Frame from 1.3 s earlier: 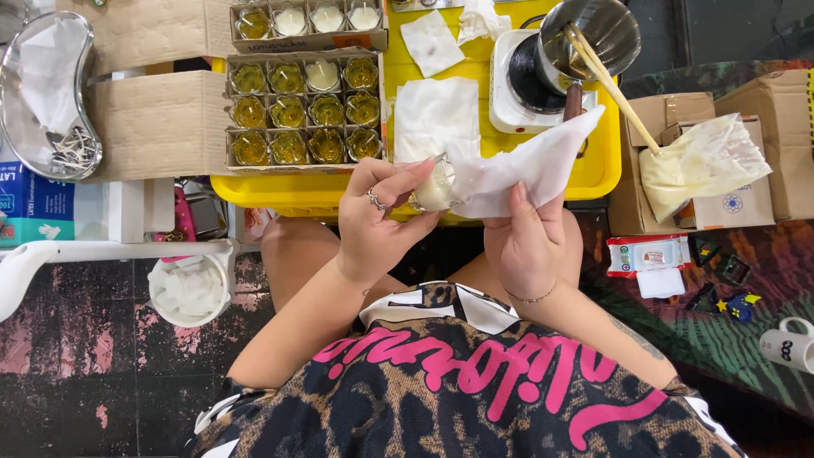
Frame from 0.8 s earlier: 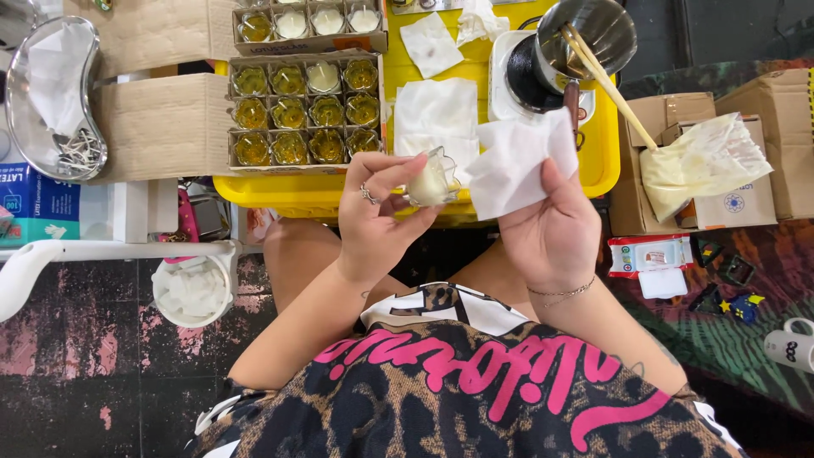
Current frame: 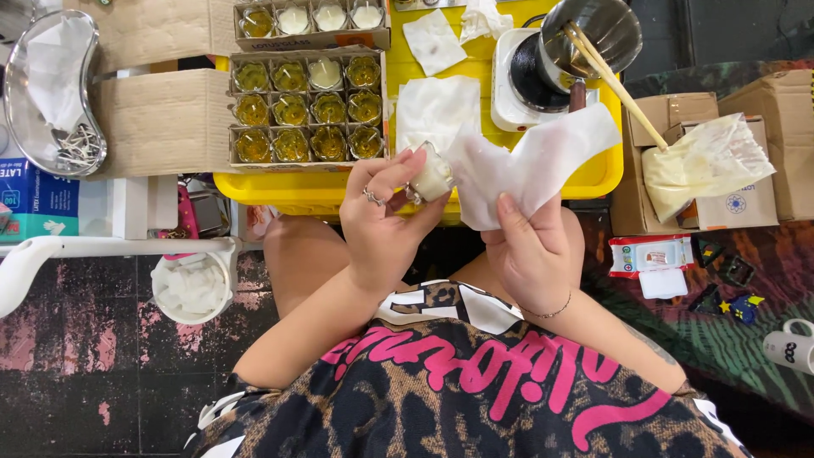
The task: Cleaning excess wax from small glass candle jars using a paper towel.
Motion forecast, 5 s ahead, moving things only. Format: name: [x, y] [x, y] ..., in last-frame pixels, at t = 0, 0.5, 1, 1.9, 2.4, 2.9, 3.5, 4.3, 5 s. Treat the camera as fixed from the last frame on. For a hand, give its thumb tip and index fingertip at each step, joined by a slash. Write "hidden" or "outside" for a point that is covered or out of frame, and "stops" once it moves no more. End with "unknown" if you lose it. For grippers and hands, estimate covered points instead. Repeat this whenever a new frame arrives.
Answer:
small glass candle jar with white wax: [430, 174] [420, 172] [420, 179] [426, 188] [433, 180] [433, 184] stops
white paper towel: [524, 169] [533, 162] [502, 181] [526, 170] [523, 160] [523, 165] [511, 171] [495, 184] [514, 176]
left hand: [447, 196]/[422, 156] [436, 187]/[411, 160] [430, 183]/[412, 176] [441, 214]/[419, 167] [442, 216]/[424, 167] [447, 208]/[429, 162] [440, 210]/[438, 188] [438, 208]/[449, 201] [439, 212]/[441, 191]
right hand: [503, 205]/[527, 150] [534, 192]/[557, 131] [493, 216]/[519, 144] [515, 207]/[544, 135] [537, 191]/[547, 112] [529, 196]/[556, 122] [519, 199]/[542, 118] [512, 195]/[500, 133] [521, 200]/[537, 122]

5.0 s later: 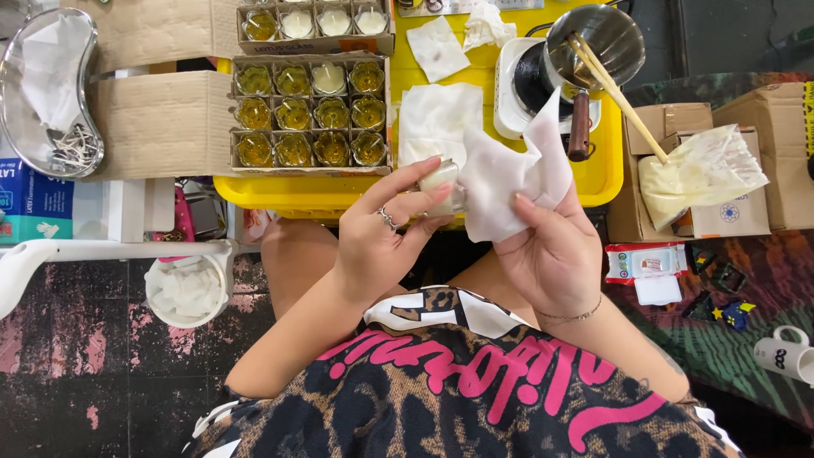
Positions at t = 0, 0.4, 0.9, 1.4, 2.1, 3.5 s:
small glass candle jar with white wax: [440, 188] [439, 199] [443, 217] [405, 205] [412, 216] [427, 191]
white paper towel: [515, 178] [515, 168] [506, 163] [498, 174] [490, 203] [487, 146]
left hand: [440, 213]/[443, 192] [442, 219]/[442, 183] [441, 230]/[429, 199] [376, 210]/[417, 175] [379, 220]/[430, 196] [435, 218]/[422, 172]
right hand: [522, 202]/[539, 125] [526, 185]/[542, 120] [511, 193]/[531, 134] [534, 182]/[527, 120] [524, 187]/[479, 152] [521, 165]/[496, 139]

